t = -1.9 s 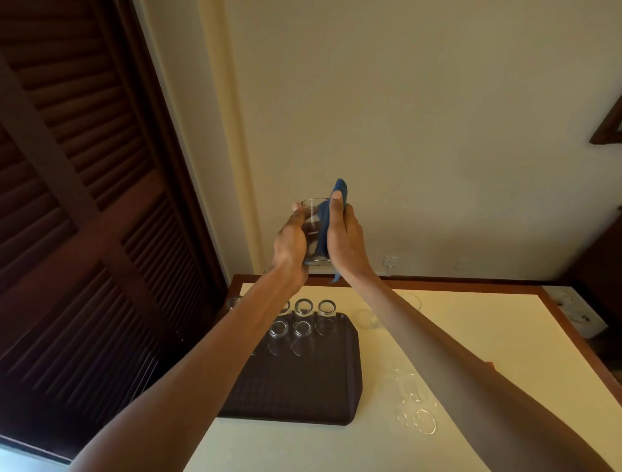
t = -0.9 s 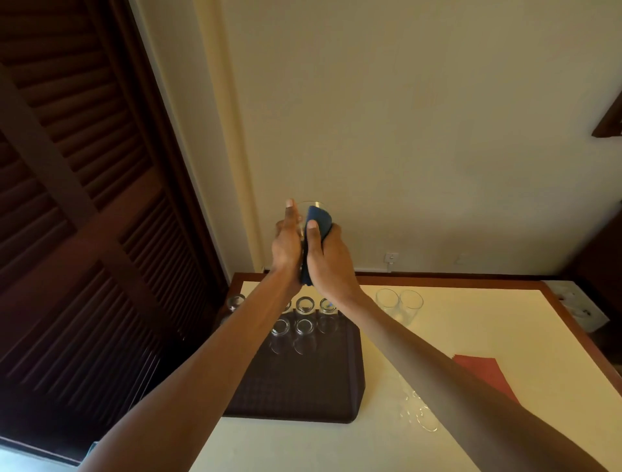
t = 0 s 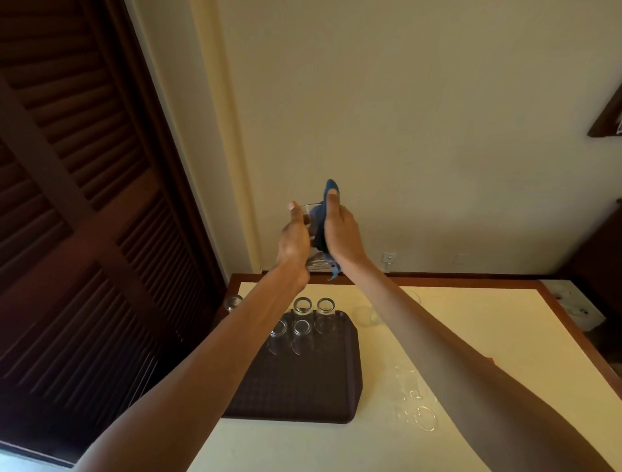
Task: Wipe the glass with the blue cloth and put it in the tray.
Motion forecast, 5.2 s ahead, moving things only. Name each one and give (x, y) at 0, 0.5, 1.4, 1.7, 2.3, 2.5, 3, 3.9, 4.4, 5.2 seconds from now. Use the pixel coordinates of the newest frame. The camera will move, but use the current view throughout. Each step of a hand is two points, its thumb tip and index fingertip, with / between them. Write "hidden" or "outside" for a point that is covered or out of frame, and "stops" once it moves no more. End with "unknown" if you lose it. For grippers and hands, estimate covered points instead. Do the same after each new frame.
blue cloth: (324, 221) (315, 201) (310, 257) (304, 263) (325, 246) (325, 248) (320, 248) (319, 252) (338, 277) (329, 353)
clear drinking glass: (315, 236) (306, 235) (299, 218) (301, 220) (301, 222) (301, 227) (296, 232) (298, 237) (292, 245) (280, 354)
left hand: (293, 201)/(324, 218) (287, 198)/(320, 213) (307, 182)/(297, 202) (310, 188)/(289, 192) (301, 196)/(289, 211) (296, 203)/(288, 218) (282, 207)/(284, 225) (287, 209)/(287, 227) (270, 224)/(272, 241) (290, 367)/(279, 346)
right hand: (331, 192)/(314, 220) (309, 196)/(313, 205) (319, 207)/(293, 234) (327, 219)/(297, 235) (333, 207)/(314, 226) (331, 214)/(316, 238) (321, 211)/(312, 240) (324, 216)/(311, 247) (344, 241)/(327, 261) (340, 316)/(328, 336)

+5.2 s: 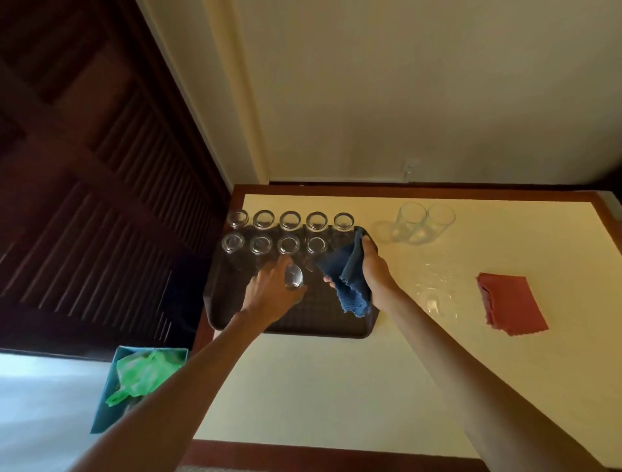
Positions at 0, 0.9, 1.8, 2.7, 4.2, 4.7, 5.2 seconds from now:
blue cloth: (348, 275) (321, 278) (293, 236) (299, 252) (330, 259) (326, 229) (305, 207)
clear drinking glass: (294, 278) (286, 298) (286, 298) (286, 298) (298, 248) (298, 223) (300, 214)
left hand: (305, 289)/(292, 267) (305, 237)/(299, 250) (276, 233)/(274, 200) (282, 235)/(282, 222) (297, 270)/(305, 224) (291, 182)/(300, 208) (293, 180)/(306, 197)
right hand: (363, 235)/(347, 256) (320, 247)/(318, 257) (305, 253)/(308, 209) (283, 254)/(286, 254) (307, 247)/(310, 259) (302, 221)/(332, 233) (319, 194)/(333, 197)

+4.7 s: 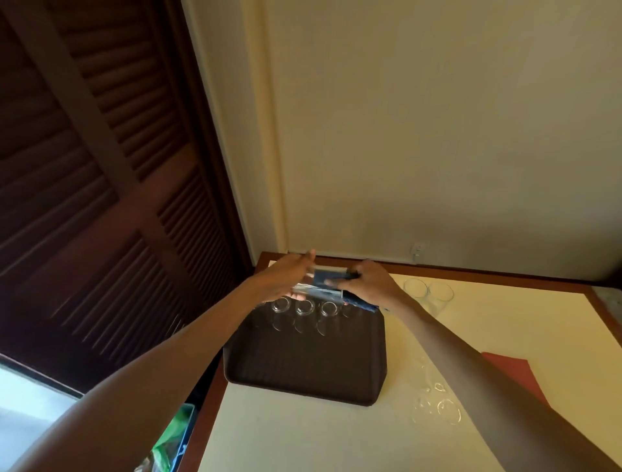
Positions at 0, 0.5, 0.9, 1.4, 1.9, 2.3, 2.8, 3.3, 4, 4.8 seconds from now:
blue cloth: (340, 289) (326, 269) (333, 271) (328, 254) (324, 253) (331, 259) (332, 256) (333, 254) (336, 252) (333, 245)
clear drinking glass: (319, 282) (321, 274) (332, 262) (328, 260) (324, 258) (328, 252) (331, 246) (332, 242) (339, 245) (332, 249)
left hand: (316, 250)/(320, 272) (318, 249)/(326, 263) (313, 229)/(314, 249) (315, 235)/(321, 247) (323, 233)/(325, 245) (319, 217)/(320, 235) (317, 216)/(317, 231) (314, 204)/(321, 224) (329, 207)/(334, 230) (325, 203)/(323, 230)
right hand: (322, 281)/(344, 293) (337, 260)/(347, 263) (314, 250)/(324, 277) (352, 255)/(345, 245) (356, 239)/(349, 243) (338, 253)/(341, 254) (315, 241)/(326, 261) (320, 242)/(328, 263) (334, 248)/(343, 251) (355, 244)/(350, 243)

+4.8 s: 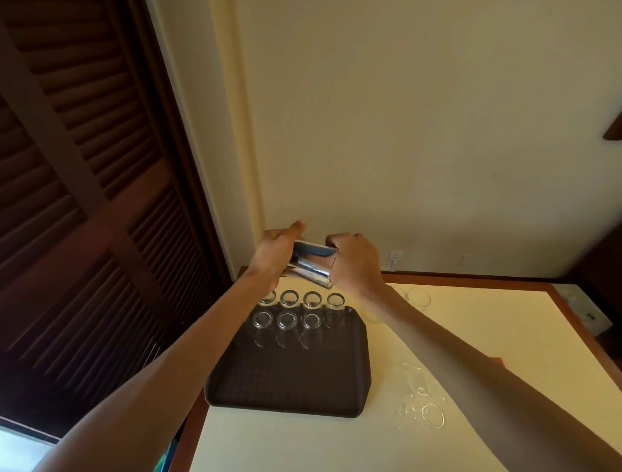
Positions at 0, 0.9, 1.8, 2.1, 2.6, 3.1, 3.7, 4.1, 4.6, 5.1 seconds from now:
blue cloth: (313, 258) (319, 272) (313, 258) (320, 259) (322, 261) (319, 258) (385, 314) (407, 319) (406, 304) (427, 298)
clear drinking glass: (312, 263) (318, 257) (313, 255) (319, 243) (325, 254) (317, 261) (328, 275) (341, 310) (337, 323) (336, 331)
left hand: (304, 218)/(303, 244) (301, 210)/(308, 239) (299, 209)/(313, 236) (295, 190)/(312, 220) (317, 207)/(319, 232) (307, 226)/(314, 247) (322, 255)/(310, 253) (353, 304)/(337, 287) (352, 330)/(338, 307) (362, 323)/(345, 307)
right hand: (335, 256)/(330, 255) (303, 244)/(307, 278) (315, 247)/(328, 259) (303, 231)/(310, 266) (313, 234)/(327, 263) (331, 246)/(340, 258) (382, 297)/(375, 308) (408, 303)/(403, 309) (407, 290)/(401, 295) (414, 268)/(415, 283)

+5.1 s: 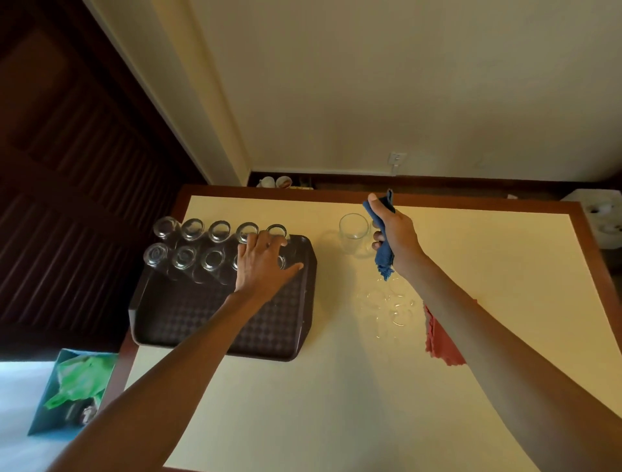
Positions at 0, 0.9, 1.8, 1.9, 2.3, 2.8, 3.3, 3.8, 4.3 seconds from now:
blue cloth: (383, 238) (399, 226) (260, 201) (225, 193) (141, 207) (75, 140) (20, 140) (11, 139) (14, 162)
clear drinking glass: (354, 232) (346, 228) (205, 157) (181, 168) (107, 182) (72, 189) (33, 187) (5, 189) (21, 201)
left hand: (300, 265)/(282, 244) (356, 244)/(338, 223) (218, 144)/(190, 137) (187, 138)/(177, 155) (101, 134)/(154, 158) (5, 128)/(98, 145) outside/(67, 151) outside/(40, 146) outside/(58, 163)
right hand: (368, 197)/(372, 216) (412, 201)/(405, 202) (275, 140)/(265, 174) (234, 132)/(224, 175) (52, 136)/(130, 165) (32, 137)/(117, 107) outside/(50, 139) outside/(34, 142) outside/(35, 157)

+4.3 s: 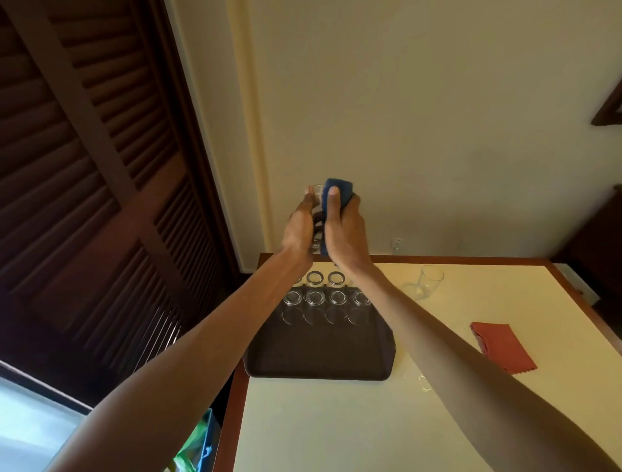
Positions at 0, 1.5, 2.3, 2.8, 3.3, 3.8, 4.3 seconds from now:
blue cloth: (336, 200) (328, 243) (338, 213) (327, 216) (325, 224) (319, 243) (327, 232)
clear drinking glass: (319, 220) (327, 218) (331, 221) (319, 216) (318, 211) (314, 209) (323, 204)
left hand: (310, 191)/(334, 204) (320, 193)/(328, 216) (321, 204)/(335, 215) (307, 201)/(324, 215) (306, 195)/(320, 207) (310, 181)/(314, 199) (314, 174)/(327, 197)
right hand: (333, 192)/(332, 200) (330, 219)/(326, 235) (331, 206)/(336, 213) (321, 209)/(326, 214) (322, 210)/(320, 226) (326, 203)/(310, 232) (339, 189)/(313, 221)

